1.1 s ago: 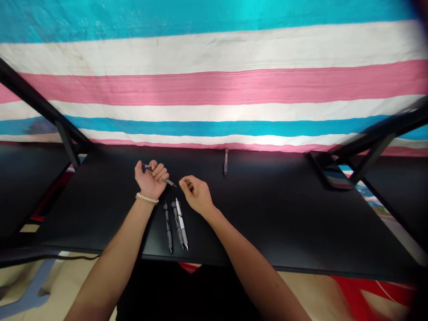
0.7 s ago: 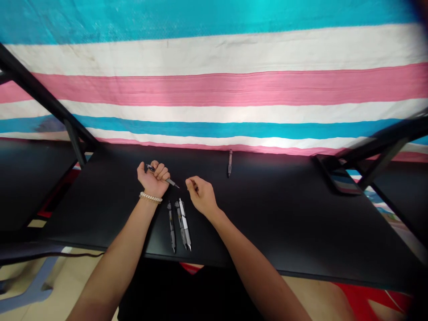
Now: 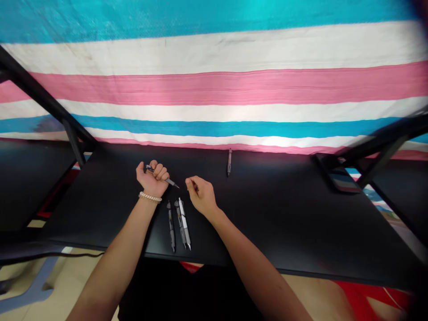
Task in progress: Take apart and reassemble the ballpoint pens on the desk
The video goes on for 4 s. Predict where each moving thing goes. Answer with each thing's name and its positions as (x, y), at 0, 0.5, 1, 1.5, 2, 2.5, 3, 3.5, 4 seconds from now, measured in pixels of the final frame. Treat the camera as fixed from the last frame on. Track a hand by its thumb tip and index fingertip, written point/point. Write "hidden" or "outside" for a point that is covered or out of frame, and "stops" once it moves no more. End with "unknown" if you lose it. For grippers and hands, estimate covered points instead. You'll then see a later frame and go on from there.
dark gray ballpoint pen: (163, 177) (167, 176) (177, 168) (203, 167) (221, 163) (223, 163) stops
white ballpoint pen: (185, 223) (185, 223) (185, 223) (185, 223) (185, 223) (185, 223) (185, 223) (187, 223) (191, 189)
left hand: (143, 161)/(151, 170) (148, 158)/(159, 167) (161, 156)/(182, 158) (164, 156)/(184, 158) (163, 157)/(182, 161) (166, 158)/(178, 163) (167, 158)/(177, 164) (168, 159)/(176, 164) (185, 168)/(190, 166)
right hand: (188, 180)/(186, 187) (181, 189)/(179, 184) (186, 188)/(179, 185) (203, 175)/(198, 172) (221, 171)/(215, 169) (222, 172)/(217, 170) (199, 183)/(198, 182) (185, 217)/(183, 220) (190, 187)/(192, 186)

